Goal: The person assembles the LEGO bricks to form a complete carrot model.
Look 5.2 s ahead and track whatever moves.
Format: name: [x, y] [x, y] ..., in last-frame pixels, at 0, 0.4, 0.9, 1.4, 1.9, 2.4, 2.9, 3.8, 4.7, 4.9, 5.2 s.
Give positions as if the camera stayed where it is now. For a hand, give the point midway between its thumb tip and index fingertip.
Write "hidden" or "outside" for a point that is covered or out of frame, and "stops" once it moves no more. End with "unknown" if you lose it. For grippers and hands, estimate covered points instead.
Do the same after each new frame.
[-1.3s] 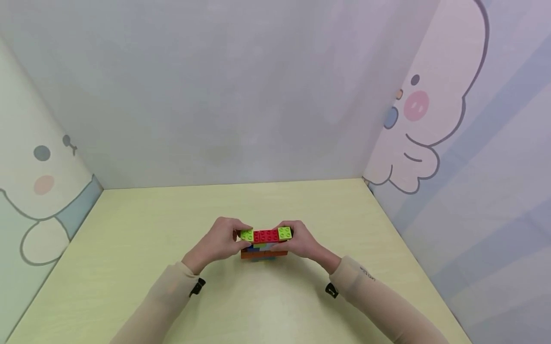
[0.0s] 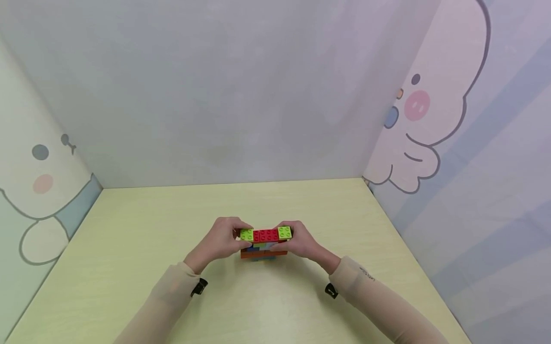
multicolored LEGO carrot model: [264, 245] [264, 246] [264, 246] [264, 246] [264, 246] [265, 246] [264, 243] [258, 233] stops
left hand: [251, 241] [252, 242] [252, 244] [254, 246] [248, 251] [246, 251] [243, 248] [240, 236] [239, 240] [235, 237] [228, 224]
right hand: [270, 244] [269, 244] [270, 245] [270, 245] [272, 248] [279, 248] [279, 242] [274, 233] [273, 235] [275, 230] [282, 215]

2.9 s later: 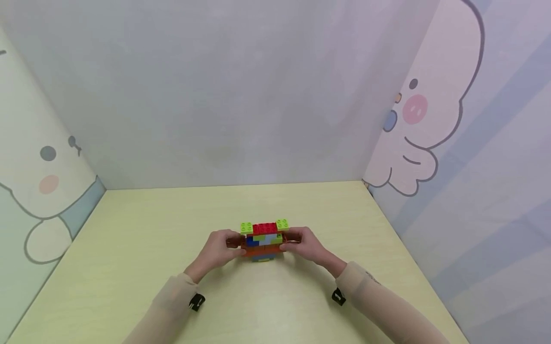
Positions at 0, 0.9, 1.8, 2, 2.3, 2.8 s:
left hand: [244, 248] [241, 237] [239, 240] [236, 237] [229, 224] unknown
right hand: [279, 242] [274, 233] [273, 236] [275, 231] [282, 216] unknown

